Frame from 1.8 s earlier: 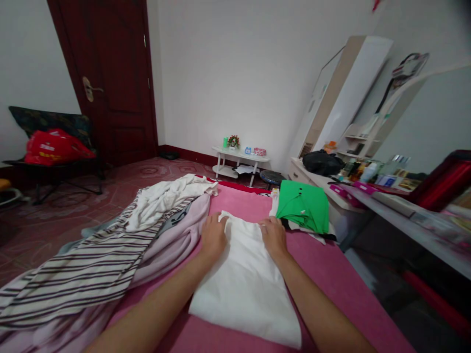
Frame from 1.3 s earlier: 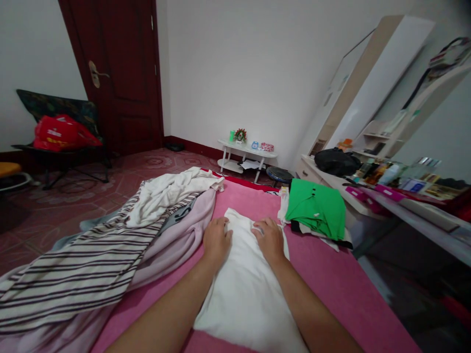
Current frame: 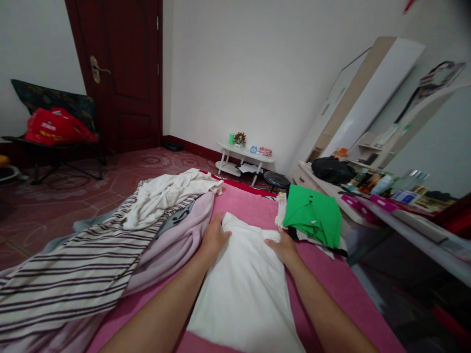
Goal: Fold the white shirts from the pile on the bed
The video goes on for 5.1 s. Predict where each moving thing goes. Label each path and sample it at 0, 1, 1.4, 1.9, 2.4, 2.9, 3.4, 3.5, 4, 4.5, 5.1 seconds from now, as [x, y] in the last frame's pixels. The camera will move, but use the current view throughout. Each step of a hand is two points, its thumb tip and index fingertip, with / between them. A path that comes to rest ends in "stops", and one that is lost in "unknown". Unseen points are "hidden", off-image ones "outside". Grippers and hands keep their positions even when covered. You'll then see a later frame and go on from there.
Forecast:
white Popeye T-shirt: [245, 282] [253, 244] [255, 242] [264, 234] [301, 209] [314, 206] [312, 212] [309, 209] [320, 216] stops
white long-sleeved shirt: [168, 194] [168, 194] [168, 194] [168, 194] [168, 194] [168, 194] [168, 194] [168, 194] [168, 194] [168, 194] [185, 185]
left hand: [230, 233]/[224, 214] [229, 230]/[220, 234] [233, 239]/[231, 240] [270, 274]/[280, 275] [247, 248]/[256, 249] [250, 252]/[261, 254] [250, 254]/[261, 256] [250, 253]/[261, 256] [248, 254]/[260, 256] [247, 254]/[258, 253] [179, 213]/[180, 196]
right hand: [265, 239]/[271, 233] [283, 246]/[285, 246] [274, 249]/[277, 250] [257, 234]/[264, 222] [304, 198]/[304, 201] [312, 195]/[315, 197] [334, 204]/[337, 203] [324, 201]/[334, 195] [289, 225]/[291, 216] [258, 252]/[259, 239] [262, 253]/[257, 247]

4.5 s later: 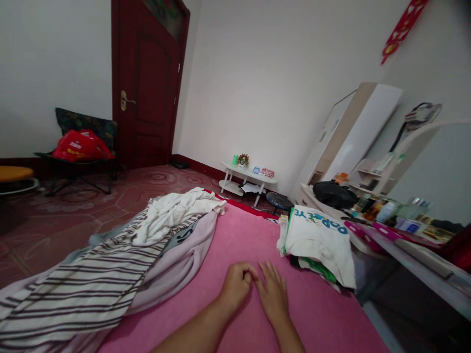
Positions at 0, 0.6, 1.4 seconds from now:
white long-sleeved shirt: [177, 211] [192, 204] [190, 207]
left hand: [248, 277]/[259, 278] [186, 231]/[187, 215] [219, 221]/[221, 218]

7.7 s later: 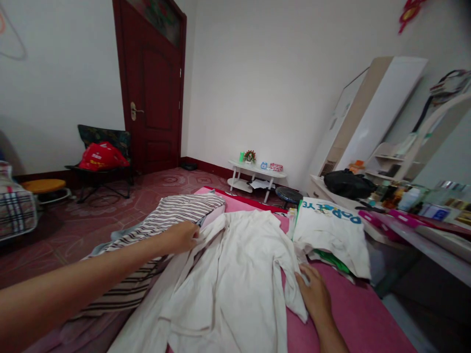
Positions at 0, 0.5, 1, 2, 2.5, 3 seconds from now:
white long-sleeved shirt: [237, 275] [242, 281] [244, 287] [226, 284] [235, 323] [243, 306]
left hand: [192, 237]/[195, 237] [219, 226]/[228, 223] [201, 269]/[220, 275] [158, 295]/[157, 310] [132, 312]/[124, 339] [222, 327]/[229, 327]
right hand: [298, 273]/[296, 268] [303, 272]/[315, 266] [361, 261]/[380, 253] outside unknown

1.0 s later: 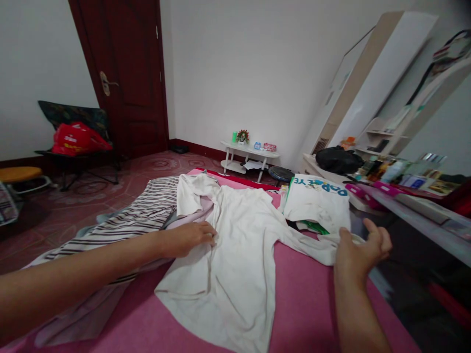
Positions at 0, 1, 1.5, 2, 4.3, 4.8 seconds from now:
white long-sleeved shirt: [237, 257] [219, 255] [227, 288] [235, 273] [228, 293] [233, 277]
left hand: [195, 244]/[214, 248] [151, 269]/[151, 282] [121, 287]/[116, 310] [216, 291]/[223, 290] outside outside
right hand: [346, 227]/[363, 219] outside/[281, 344] unknown

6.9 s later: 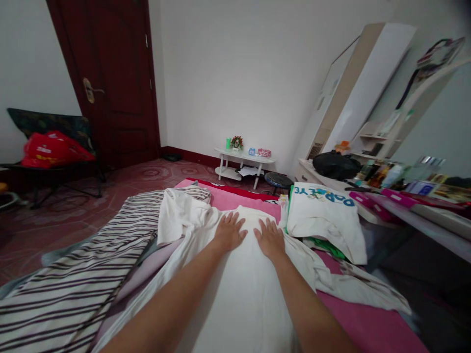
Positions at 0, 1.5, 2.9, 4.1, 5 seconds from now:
white long-sleeved shirt: [243, 279] [221, 309] [219, 315] [252, 304] [253, 295]
left hand: [246, 230]/[244, 219] [195, 182]/[192, 178] outside outside [234, 260]/[239, 246]
right hand: [257, 229]/[261, 219] [262, 258]/[261, 251] [249, 244]/[252, 246] [292, 242]/[287, 229] [278, 237]/[275, 228]

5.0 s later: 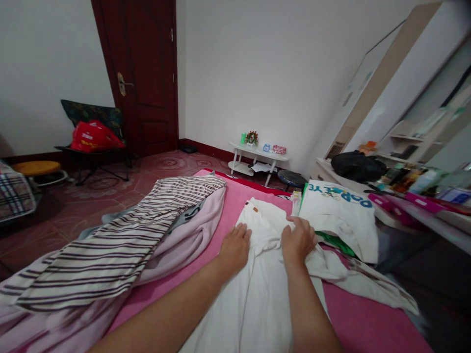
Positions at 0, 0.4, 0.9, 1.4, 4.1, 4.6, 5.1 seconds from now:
white long-sleeved shirt: [261, 275] [256, 269] [249, 289] [254, 286] [264, 287] [259, 295] hidden
left hand: [247, 242]/[251, 231] [246, 243]/[251, 228] [232, 236]/[249, 233] [238, 237]/[246, 230] [249, 243]/[248, 228] [249, 242]/[249, 230] [243, 227]/[247, 230]
right hand: [289, 226]/[286, 218] [241, 215]/[240, 207] [252, 242]/[239, 230] outside [318, 265]/[319, 261] [351, 211]/[347, 217] unknown

